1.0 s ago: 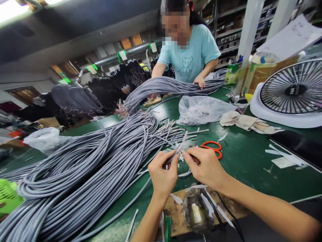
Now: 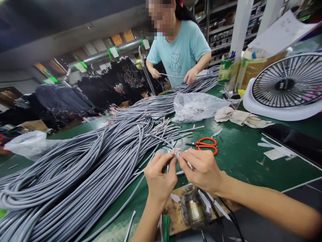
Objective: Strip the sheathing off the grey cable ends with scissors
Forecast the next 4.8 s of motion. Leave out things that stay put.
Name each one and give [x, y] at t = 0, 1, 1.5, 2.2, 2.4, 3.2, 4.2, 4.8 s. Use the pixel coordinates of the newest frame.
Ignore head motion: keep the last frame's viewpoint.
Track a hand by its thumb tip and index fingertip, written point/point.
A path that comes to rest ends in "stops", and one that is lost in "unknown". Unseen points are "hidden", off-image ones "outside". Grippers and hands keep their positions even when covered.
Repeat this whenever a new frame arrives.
right hand: [180, 157]/[180, 161] [185, 152]/[185, 158] [185, 153]/[186, 159] [189, 148]/[188, 153] [185, 150]/[186, 155] [185, 151]/[187, 155] [184, 153]/[187, 159] [184, 155]/[188, 161]

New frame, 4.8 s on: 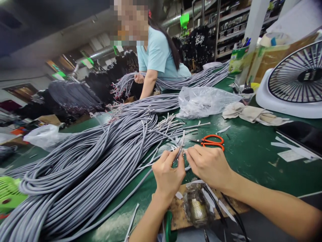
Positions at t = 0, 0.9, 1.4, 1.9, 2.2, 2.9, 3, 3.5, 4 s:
grey cable with stripped end: [178, 154] [171, 151] [174, 153] [173, 153] [174, 154] [180, 155] [180, 156] [174, 154] [175, 153]
right hand: [188, 152]/[192, 158] [184, 149]/[184, 153] [186, 147]/[185, 151] [186, 149]/[186, 153] [185, 150]/[186, 153] [189, 149]/[188, 153] [194, 147]/[192, 151] [186, 148]/[186, 151] [199, 137]/[199, 142]

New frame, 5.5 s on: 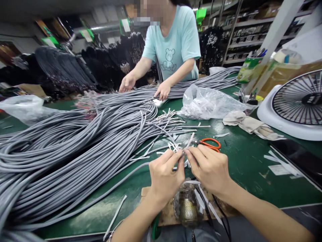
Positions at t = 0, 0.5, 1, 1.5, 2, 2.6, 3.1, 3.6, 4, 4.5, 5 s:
grey cable with stripped end: [180, 156] [176, 153] [174, 147] [175, 150] [173, 152] [177, 154] [167, 147] [175, 154] [170, 152] [178, 153] [163, 147]
left hand: [182, 157]/[186, 152] [178, 154]/[182, 152] [179, 142]/[180, 144] [178, 143]/[180, 152] [179, 152]/[180, 149] [183, 157]/[184, 151] [169, 143]/[169, 139] [179, 156]/[182, 148] [176, 150]/[178, 146] [184, 153]/[182, 149] [163, 147]/[167, 160]
right hand: [188, 151]/[189, 153] [189, 161]/[189, 163] [227, 123]/[222, 119] [187, 133]/[192, 141] [193, 145]/[194, 147] [190, 152]/[189, 156] [187, 159]/[185, 163] [190, 146]/[189, 149] [213, 150]/[209, 157] [185, 148]/[182, 152] unknown

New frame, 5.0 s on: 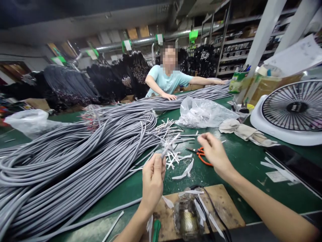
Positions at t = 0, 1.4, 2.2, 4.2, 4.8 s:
grey cable with stripped end: [162, 157] [169, 159] [171, 159] [176, 157] [171, 163]
left hand: [162, 156]/[166, 169] [171, 156]/[170, 170] [178, 157]/[176, 167] unknown

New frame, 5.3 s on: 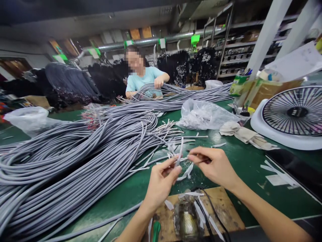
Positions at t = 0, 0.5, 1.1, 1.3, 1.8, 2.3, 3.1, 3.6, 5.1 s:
grey cable with stripped end: [176, 165] [178, 169] [179, 170] [173, 162] [167, 157] [173, 160] [166, 167] [176, 166] [173, 170]
left hand: [183, 168]/[182, 157] [183, 171]/[183, 160] [180, 170]/[184, 162] [178, 165]/[181, 162] [172, 157]/[173, 154] [177, 158]/[177, 156] [169, 166]/[170, 171] [170, 172]/[181, 165] [179, 169]/[178, 173]
right hand: [191, 156]/[192, 156] [190, 161]/[193, 162] [187, 167]/[190, 168] [187, 183]/[192, 185] [184, 166]/[189, 150] [185, 165]/[179, 166] [211, 143]/[206, 143] [192, 166]/[192, 166] [215, 135]/[204, 140]

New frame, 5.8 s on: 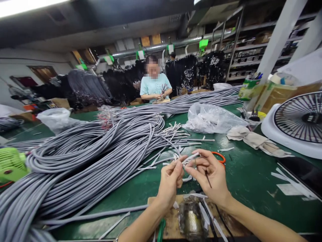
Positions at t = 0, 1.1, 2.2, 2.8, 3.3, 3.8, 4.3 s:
grey cable with stripped end: [180, 165] [178, 163] [177, 164] [193, 178] [188, 177] [180, 171] [183, 172]
left hand: [182, 161]/[187, 157] [182, 164]/[183, 158] [179, 161]/[183, 162] [200, 175]/[206, 176] [191, 173]/[198, 173] [182, 162]/[183, 174] [186, 170]/[189, 169]
right hand: [188, 166]/[193, 154] [198, 162]/[203, 154] [205, 150]/[201, 152] [200, 158]/[209, 172] [192, 160]/[203, 177] [198, 170]/[191, 163] [194, 167]/[196, 176]

